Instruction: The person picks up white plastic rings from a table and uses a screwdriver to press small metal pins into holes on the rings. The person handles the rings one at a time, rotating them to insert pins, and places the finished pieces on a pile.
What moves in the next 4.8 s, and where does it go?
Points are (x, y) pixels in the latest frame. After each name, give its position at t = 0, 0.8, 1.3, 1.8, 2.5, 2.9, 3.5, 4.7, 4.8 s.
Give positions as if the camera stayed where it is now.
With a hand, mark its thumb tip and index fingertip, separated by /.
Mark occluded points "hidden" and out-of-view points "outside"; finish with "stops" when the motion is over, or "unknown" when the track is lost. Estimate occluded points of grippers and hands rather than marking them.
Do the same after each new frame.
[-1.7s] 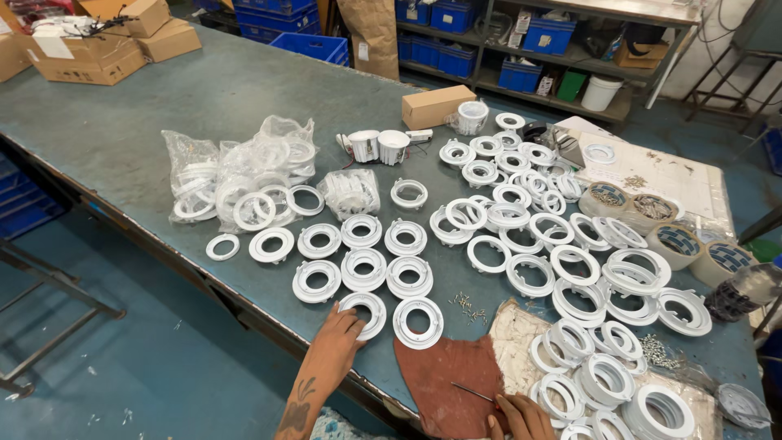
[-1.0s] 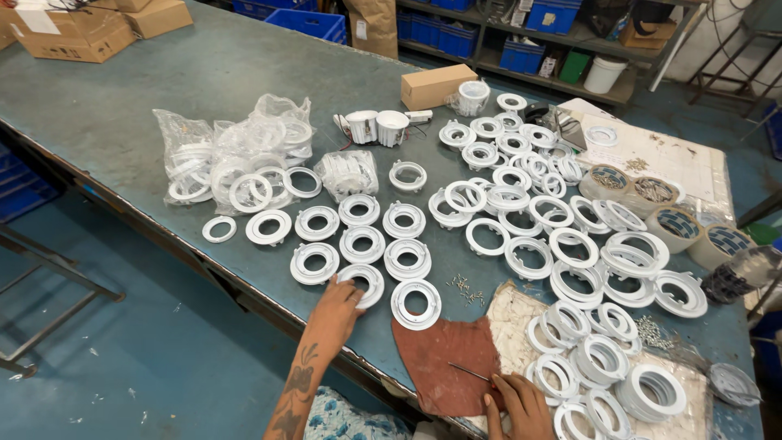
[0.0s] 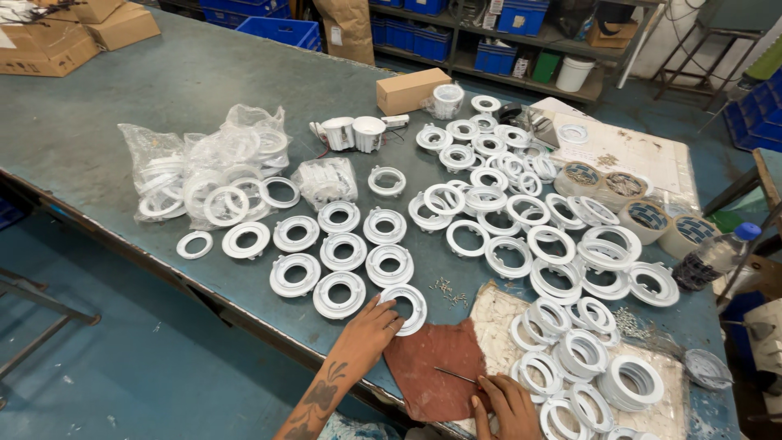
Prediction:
white ring assembly: (402, 309) (289, 235) (244, 239) (242, 235) (251, 249) stops
red-handled screwdriver: (470, 381) (477, 379) (476, 380) (471, 379) (489, 390) (480, 381) hidden (520, 420) (523, 415)
thin white plastic ring: (444, 199) (444, 199) (444, 199) (444, 199) (444, 199) (457, 194) (435, 213) (411, 217) (411, 217)
left hand: (385, 334)/(402, 319) (288, 265)/(294, 245) (253, 253)/(253, 239) (257, 247)/(253, 226) (423, 229)/(420, 202) (462, 217)/(448, 170) (499, 240)/(504, 167) (467, 423)/(463, 350) (469, 424)/(465, 349)
right hand: (477, 400)/(483, 380) (476, 382)/(486, 366) (472, 381)/(484, 363) (478, 395)/(483, 374) (488, 398)/(489, 385) (485, 389)/(487, 377) (486, 399)/(488, 387) (510, 418)/(522, 391) (513, 417)/(527, 388)

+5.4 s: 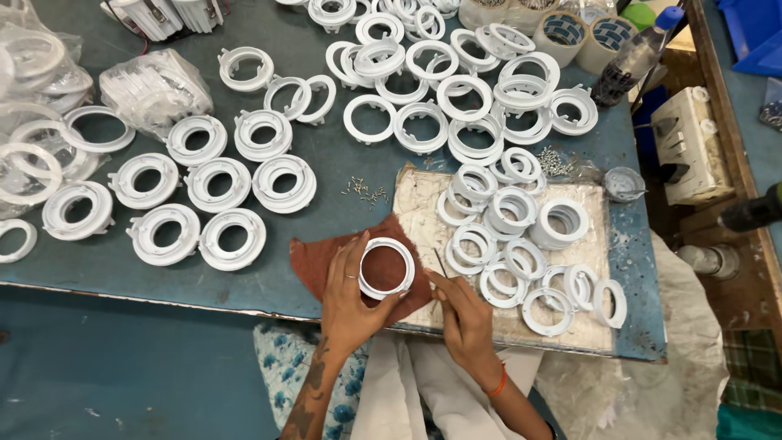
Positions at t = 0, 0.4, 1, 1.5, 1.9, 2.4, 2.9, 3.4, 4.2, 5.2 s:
red-handled screwdriver: (446, 277) (437, 278) (430, 282) (430, 279) (432, 280) (435, 274) (425, 265) stops
left hand: (402, 292)/(365, 234) (398, 300)/(372, 233) (385, 306)/(349, 231) (387, 233)/(385, 232) (389, 230)/(386, 226) (397, 222)/(398, 209) (399, 305)/(376, 235) (394, 298)/(367, 234) (395, 296)/(370, 233) (370, 280)/(360, 237)
right hand: (446, 294)/(431, 269) (426, 293)/(421, 277) (420, 288)/(420, 272) (417, 290)/(423, 283) (419, 290)/(425, 287) (429, 289)/(429, 277) (415, 292)/(417, 266) (416, 291)/(419, 265) (434, 299)/(434, 282) (620, 328)/(641, 316)

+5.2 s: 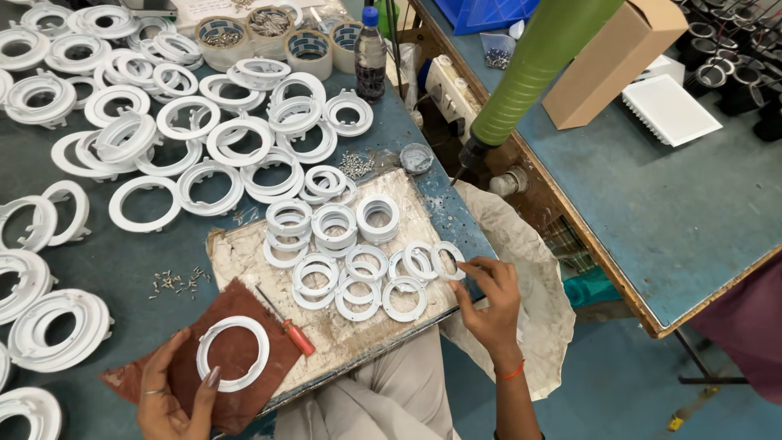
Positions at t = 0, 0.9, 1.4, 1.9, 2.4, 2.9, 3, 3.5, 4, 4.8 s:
white outer ring with tabs: (232, 353) (220, 357) (220, 357) (220, 357) (220, 357) (220, 357) (220, 357) (220, 357) (214, 350) (261, 349)
small white inner ring: (448, 260) (380, 314) (301, 374) (287, 394) (215, 373) (217, 358) (217, 357) (218, 351) (207, 355) (257, 349)
left hand: (217, 373)/(179, 336) (228, 390)/(226, 370) (262, 405)/(276, 392) outside/(253, 419) (210, 425)/(214, 393) (210, 397)/(219, 375) (205, 395)/(216, 372) (203, 386)/(207, 370) (232, 378)/(139, 338) (271, 387)/(192, 339)
right hand: (454, 283)/(461, 265) (401, 322)/(388, 315) (325, 373)/(314, 362) (300, 389)/(287, 367) (307, 368)/(298, 359) (317, 364)/(307, 357) (317, 367)/(309, 360) (312, 374)/(303, 366) (236, 383)/(203, 376) (290, 356)/(280, 346)

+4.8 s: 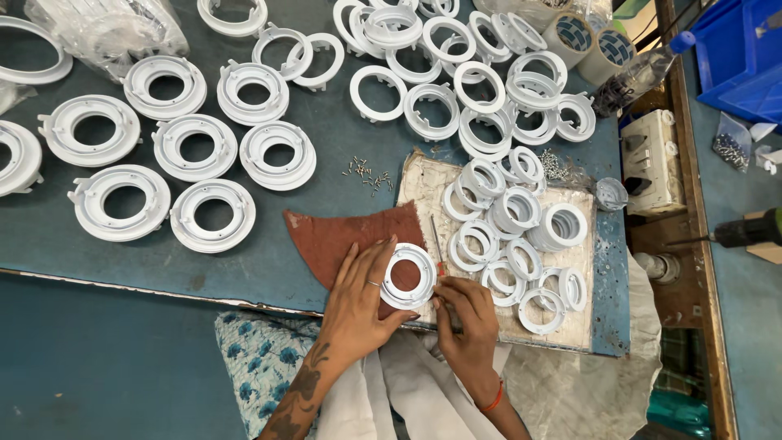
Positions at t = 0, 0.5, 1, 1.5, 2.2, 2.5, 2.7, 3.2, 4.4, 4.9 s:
red-handled screwdriver: (439, 257) (442, 264) (454, 267) (454, 279) (454, 290) (438, 303) (419, 322) (397, 321) (420, 345) (436, 340)
small metal pin: hidden hidden hidden hidden (347, 214) (328, 260) (348, 274) (359, 283) (405, 315) (424, 317)
left hand: (413, 315)/(392, 237) (412, 313)/(388, 242) (370, 210)/(368, 185) (367, 158)/(364, 155) (345, 217)/(343, 209) (322, 270)/(325, 259) (343, 282)/(351, 277) (351, 288)/(364, 291) (397, 320)/(404, 316) (422, 329)/(426, 316)
right hand: (437, 300)/(438, 286) (442, 293)/(452, 268) (471, 291)/(472, 256) (474, 281)/(467, 262) (465, 287)/(466, 268) (440, 302)/(432, 286) (416, 329)/(410, 308) (402, 343)/(389, 316) (433, 370)/(423, 344) (446, 375)/(441, 342)

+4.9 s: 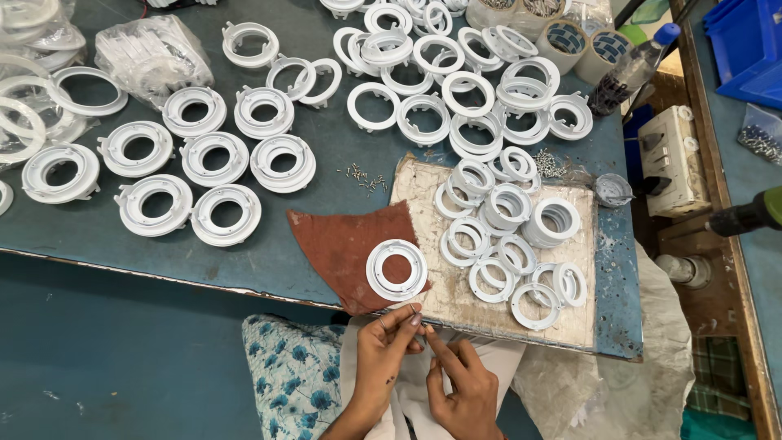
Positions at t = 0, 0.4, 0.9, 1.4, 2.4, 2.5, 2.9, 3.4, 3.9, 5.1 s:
red-handled screwdriver: (430, 332) (429, 328) (426, 324) (427, 322) (423, 321) (423, 321) (422, 318) (421, 322) (426, 324) (436, 338)
small metal pin: (418, 309) (414, 305) (409, 299) (411, 299) (409, 295) (409, 295) hidden hidden hidden hidden
left hand: (415, 319)/(421, 309) (407, 317)/(419, 307) (396, 314)/(414, 302) (394, 309)/(414, 301) (393, 311)/(411, 297) (391, 311)/(408, 299) (355, 313)/(379, 304) (394, 306)/(398, 282) (396, 304)/(401, 288) (394, 305)/(403, 287)
right hand: (437, 364)/(431, 330) (440, 358)/(429, 323) (436, 353)/(426, 321) (436, 351)/(426, 320) (431, 351)/(423, 317) (431, 350)/(423, 317) (427, 343)/(421, 314) (425, 346)/(419, 318) (438, 355)/(426, 319) (438, 355)/(437, 331)

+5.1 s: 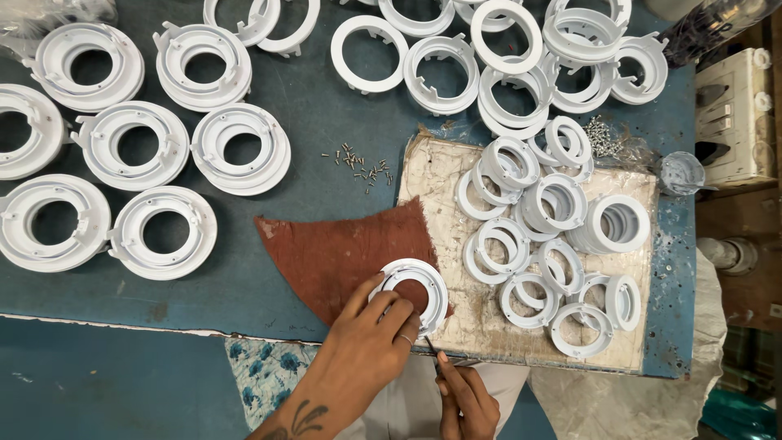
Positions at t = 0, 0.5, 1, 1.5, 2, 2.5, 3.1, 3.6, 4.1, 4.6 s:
white outer ring with tabs: (408, 297) (408, 296) (405, 295) (406, 294) (408, 293) (406, 302) (401, 311) (400, 316) (402, 305) (407, 299)
small white inner ring: (408, 297) (408, 296) (405, 295) (406, 294) (408, 293) (406, 302) (401, 311) (400, 316) (402, 305) (406, 299)
red-handled screwdriver: (441, 359) (441, 362) (442, 362) (442, 359) (454, 363) (488, 377) (494, 399) (493, 356) (462, 308) (467, 298)
left hand: (398, 345)/(409, 320) (396, 346)/(407, 315) (399, 346)/(394, 330) (395, 352)/(404, 327) (411, 359)/(408, 318) (419, 366)/(409, 329) (410, 366)/(404, 332) (400, 362)/(403, 338) (402, 352)/(405, 329) (408, 350)/(408, 322)
right hand: (443, 377)/(444, 354) (444, 378)/(445, 355) (445, 378)/(446, 354) (446, 380)/(447, 355) (458, 379)/(456, 356) (483, 390)/(489, 364) (489, 405)/(496, 381) (496, 371)/(495, 353) (436, 345)/(427, 324) (438, 333)/(432, 316)

